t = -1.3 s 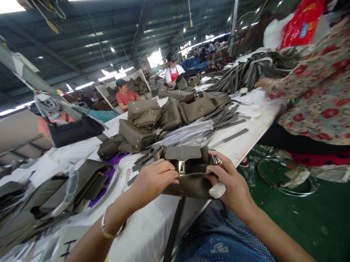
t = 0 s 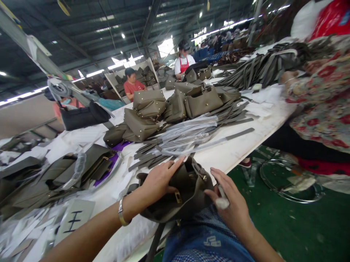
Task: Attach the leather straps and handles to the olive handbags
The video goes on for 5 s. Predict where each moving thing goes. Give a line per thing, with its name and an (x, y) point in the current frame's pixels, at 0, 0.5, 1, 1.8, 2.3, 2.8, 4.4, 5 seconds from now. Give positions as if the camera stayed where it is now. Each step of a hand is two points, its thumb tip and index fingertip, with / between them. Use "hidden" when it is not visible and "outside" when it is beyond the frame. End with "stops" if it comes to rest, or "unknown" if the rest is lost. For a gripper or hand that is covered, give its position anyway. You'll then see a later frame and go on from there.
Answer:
olive handbag with gold clasp: (178, 191) (165, 166) (159, 164) (160, 167) stops
olive leather strap in clear plastic sleeve: (219, 142) (219, 142) (216, 141) (214, 158) (247, 162) (284, 172) (118, 168) (128, 189)
white-wrapped hand tool: (221, 198) (197, 165) (207, 169) stops
left hand: (176, 188)/(184, 157) (157, 171)/(162, 150) (155, 173)/(157, 163) (213, 155)/(222, 156) (225, 155)/(225, 154) (250, 177)/(249, 173) (102, 154)/(112, 161) (181, 190)/(181, 187)
right hand: (209, 191)/(209, 175) (200, 168)/(197, 156) (222, 142)/(222, 143) (233, 180)/(233, 163) (262, 206)/(253, 200) (274, 209)/(255, 191) (210, 191)/(210, 204) (199, 194)/(195, 197)

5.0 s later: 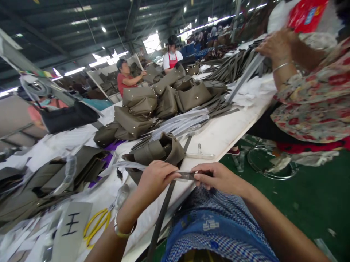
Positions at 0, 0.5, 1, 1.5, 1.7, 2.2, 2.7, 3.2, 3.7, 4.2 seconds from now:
olive handbag with gold clasp: (156, 156) (156, 156) (156, 156) (156, 156) (156, 156) (156, 156) (156, 156) (156, 172) (156, 174) (161, 174)
olive leather strap in clear plastic sleeve: (134, 166) (134, 163) (139, 168) (139, 169) (135, 176) (122, 170) (127, 179) (118, 186) (120, 185) (125, 187)
left hand: (179, 175)/(179, 173) (172, 170)/(171, 167) (170, 169)/(181, 164) (168, 168)/(178, 162) (170, 166)/(177, 160) (166, 143)/(167, 149) (163, 134)/(158, 143) (162, 149)/(156, 156) (165, 154)/(155, 158) (168, 155)/(161, 159)
right hand: (196, 176)/(192, 180) (222, 162)/(219, 167) (226, 164)/(223, 163) (224, 163)/(220, 156) (218, 157)/(215, 158) (181, 132)/(177, 136) (170, 140)/(167, 138) (166, 157)/(166, 150) (165, 160)/(169, 155) (166, 158)/(169, 155)

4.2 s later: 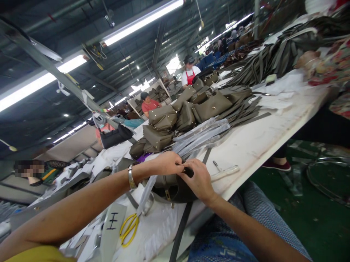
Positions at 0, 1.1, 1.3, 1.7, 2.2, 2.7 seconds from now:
olive leather strap in clear plastic sleeve: (145, 194) (146, 197) (147, 197) (144, 200) (147, 203) (151, 186)
left hand: (181, 168)/(175, 172) (184, 167)/(178, 171) (183, 168)/(175, 173) (181, 167)/(179, 169) (184, 173)/(188, 168) (186, 175)/(190, 170)
right hand: (180, 171)/(183, 168) (181, 172)/(182, 168) (180, 173)/(184, 168) (185, 173)/(184, 165) (187, 171)/(186, 170) (189, 174)/(189, 173)

